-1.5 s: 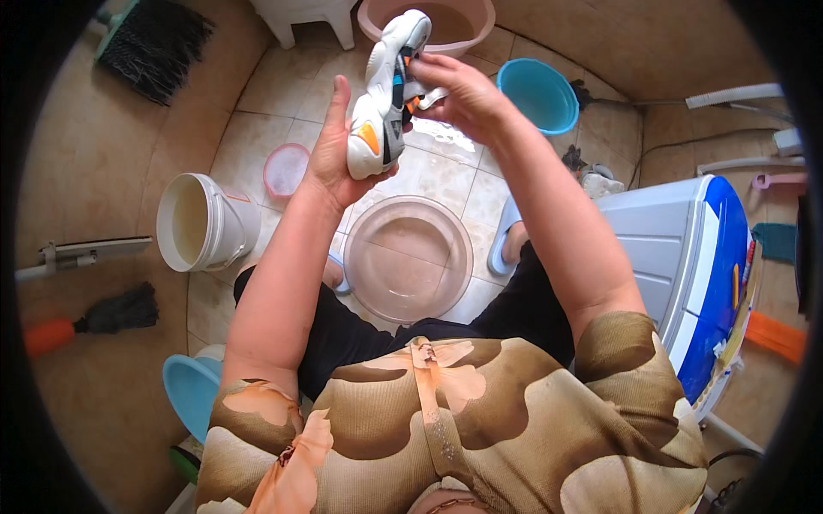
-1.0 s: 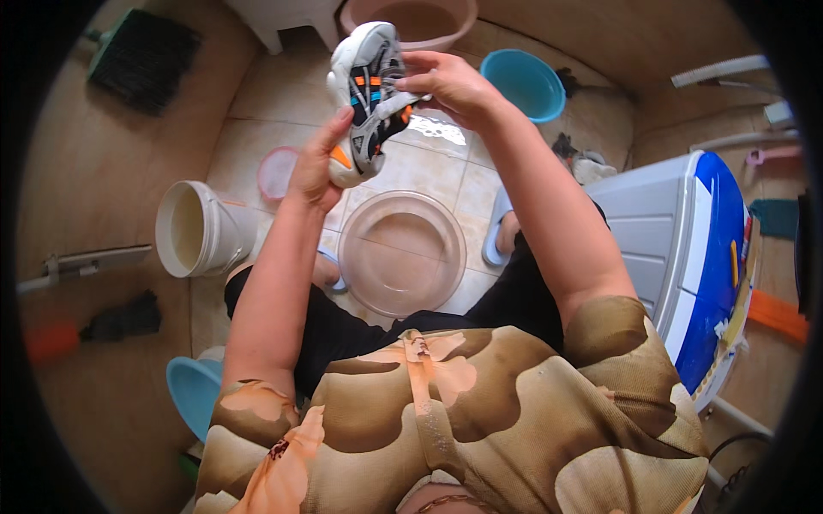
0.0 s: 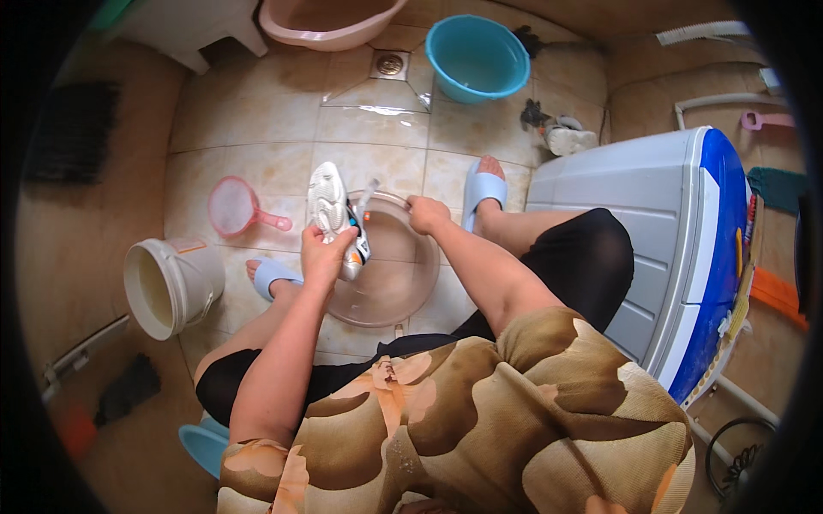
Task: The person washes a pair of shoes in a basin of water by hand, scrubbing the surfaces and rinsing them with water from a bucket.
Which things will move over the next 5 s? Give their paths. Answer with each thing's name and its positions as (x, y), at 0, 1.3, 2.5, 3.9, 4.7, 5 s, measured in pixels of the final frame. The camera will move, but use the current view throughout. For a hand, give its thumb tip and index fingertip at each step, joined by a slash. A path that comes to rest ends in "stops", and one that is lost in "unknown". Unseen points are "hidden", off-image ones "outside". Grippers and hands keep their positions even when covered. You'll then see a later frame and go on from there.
white and black sneaker with orange accents: (336, 218) (297, 122) (173, 247) (245, 154) (344, 199) (357, 205)
translucent brownish plastic basin: (378, 260) (352, 155) (393, 181) (367, 155) (372, 201) (372, 201)
left hand: (353, 230)/(326, 225) (313, 128)/(287, 136) (198, 172)/(204, 153) (230, 158)/(238, 155) (358, 211)/(328, 211) (367, 228)/(338, 209)
right hand: (415, 215)/(409, 208) (403, 158)/(409, 169) (461, 170)/(471, 140) (422, 173)/(424, 158) (564, 122)/(550, 136) (564, 121)/(556, 135)

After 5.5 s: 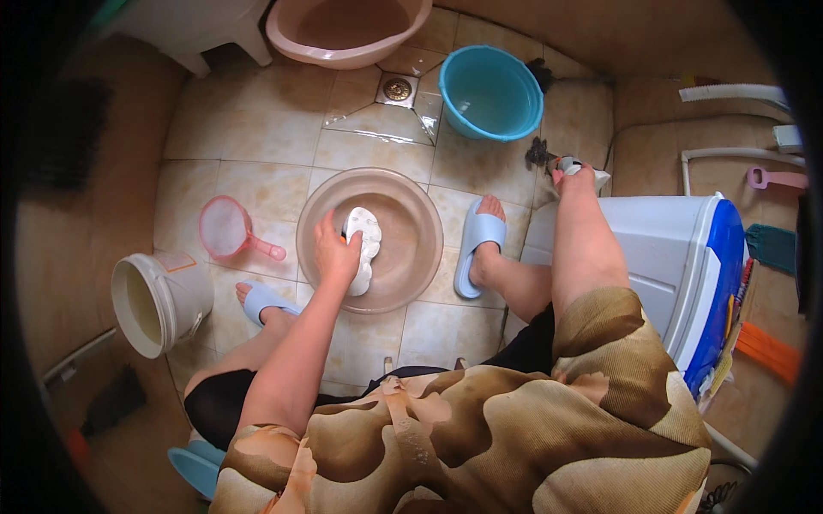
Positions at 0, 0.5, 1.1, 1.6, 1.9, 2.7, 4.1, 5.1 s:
white and black sneaker with orange accents: (361, 247) (379, 308) stops
white and black sneaker with orange accents: (579, 176) (596, 89) (337, 62) (292, 144) (323, 147) (357, 157) (345, 151) (332, 169)
translucent brownish plastic basin: (370, 240) (370, 232) (388, 320) stops
left hand: (358, 234)/(333, 211) (334, 283)/(321, 271) (306, 257)/(294, 244) (239, 111)/(285, 81) (226, 92)/(295, 60) (252, 19)/(267, 35) (199, 44)/(211, 59) (216, 43)/(248, 46)
right hand: (587, 159)/(572, 163) (615, 94)/(583, 98) (452, 101)/(409, 98) (361, 204)/(355, 130) (354, 105)/(348, 81) (413, 49)/(333, 81) (337, 75)/(318, 81) (330, 82)/(314, 81)

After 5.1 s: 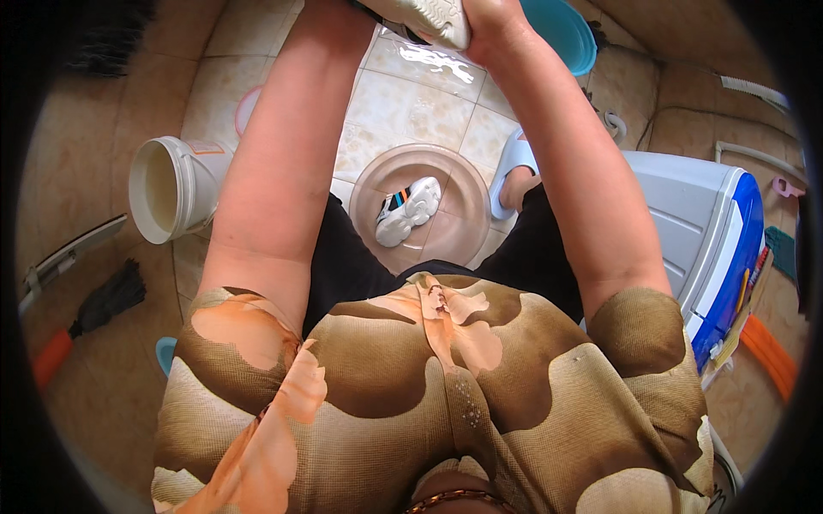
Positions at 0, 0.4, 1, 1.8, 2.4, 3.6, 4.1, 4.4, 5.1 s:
white and black sneaker with orange accents: (422, 17) outside outside outside outside hidden (453, 207) (448, 207) (422, 131)
translucent brownish plastic basin: (419, 211) (419, 211) (419, 211) (419, 211) (419, 211) (419, 211) (419, 211) (421, 209) (405, 138)
left hand: outside outside outside outside outside outside (384, 153)/(356, 135) (364, 196)/(350, 194) (362, 182)/(341, 174)
right hand: outside outside outside outside outside outside/(354, 4) (436, 201)/(441, 200) (434, 206)/(438, 213) (423, 154)/(455, 126)

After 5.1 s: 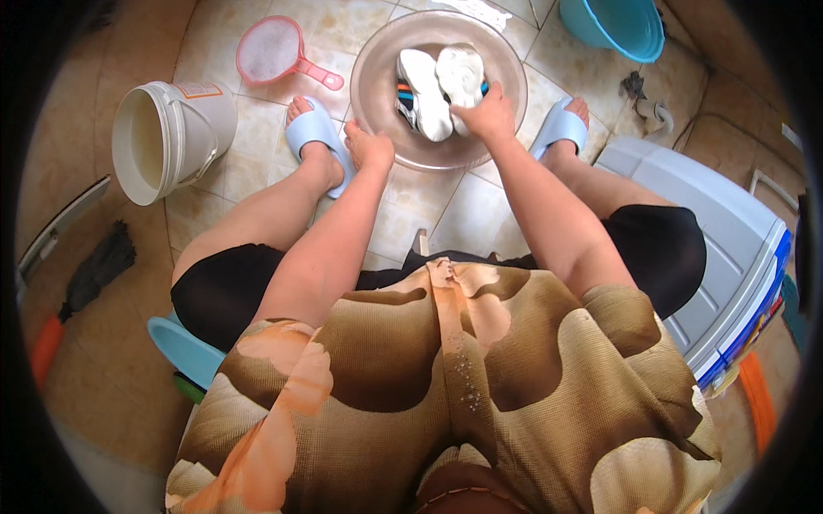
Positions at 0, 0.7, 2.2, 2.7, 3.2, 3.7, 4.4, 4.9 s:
white and black sneaker with orange accents: (422, 94) (403, 98) (423, 123) stops
white and black sneaker with orange accents: (462, 85) (453, 77) (464, 110) stops
cream long-handled shoe brush: (711, 389) (711, 389) hidden outside (613, 35) (735, 183) hidden hidden
left hand: (381, 134)/(357, 123) (410, 132)/(401, 118) (542, 115)/(529, 72) (457, 102)/(454, 25) (649, 168)/(619, 177) (655, 276)/(665, 236) (569, 146)/(578, 115) (524, 114)/(525, 83)
right hand: (456, 110)/(496, 84) (453, 103)/(460, 97) unknown

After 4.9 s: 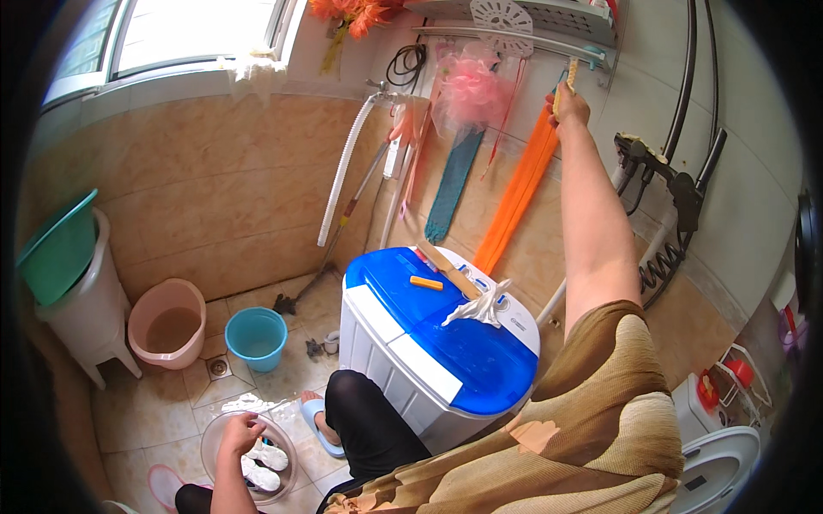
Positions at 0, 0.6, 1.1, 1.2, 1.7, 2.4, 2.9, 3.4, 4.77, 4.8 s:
cream long-handled shoe brush: (564, 93) (561, 102) (561, 106) (563, 103) (594, 115) (604, 117) (598, 119) (589, 128) stops
wooden brush with red bristles: (447, 270) (447, 270) (447, 270) (447, 270) (447, 270) (447, 270) (447, 270) (447, 270) (274, 319) (266, 333)
left hand: (263, 427)/(255, 417) (267, 431)/(258, 420) (267, 432)/(259, 422) (266, 432)/(258, 422) (268, 431)/(260, 421) (268, 433)/(260, 423) (268, 433)/(261, 423) (266, 436)/(258, 426) (262, 402)/(221, 369) (264, 403)/(221, 370)
right hand: (561, 81)/(556, 90) (561, 93)/(551, 98) (565, 103)/(555, 108) (567, 103)/(554, 107) (575, 126)/(586, 123) (586, 131)/(604, 124) (584, 133)/(601, 126) (560, 162)/(591, 161) (316, 323)/(312, 317) (303, 337)/(299, 332)

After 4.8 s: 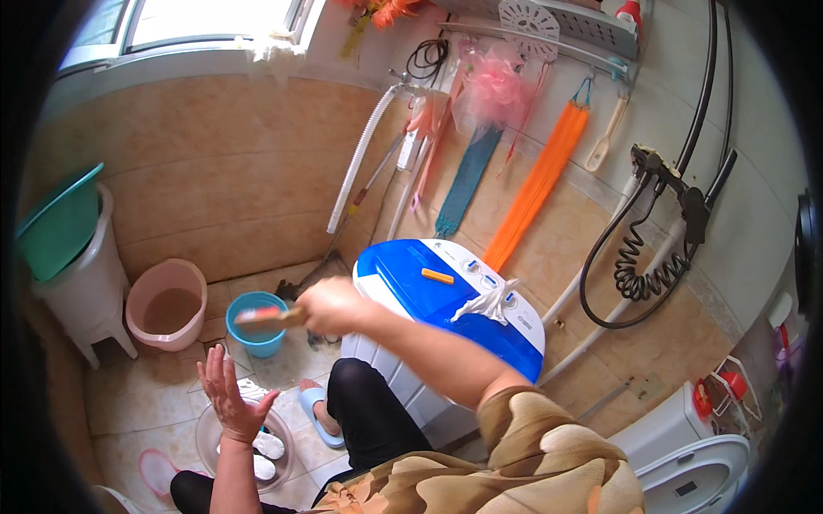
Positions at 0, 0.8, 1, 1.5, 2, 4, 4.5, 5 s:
wooden brush with red bristles: (276, 317) (246, 366) (242, 371) (443, 228) (535, 158) hidden hidden hidden
left hand: (270, 389)/(230, 353) (244, 383)/(229, 366) (254, 385)/(231, 366) (236, 390)/(222, 373) (240, 400)/(231, 392) (237, 431)/(234, 430) (249, 427)/(246, 425) (248, 433)/(244, 428)
right hand: (316, 323)/(311, 317) (285, 324)/(292, 331) (293, 291)/(291, 307) (479, 112)/(470, 94) (553, 76)/(559, 76) unknown

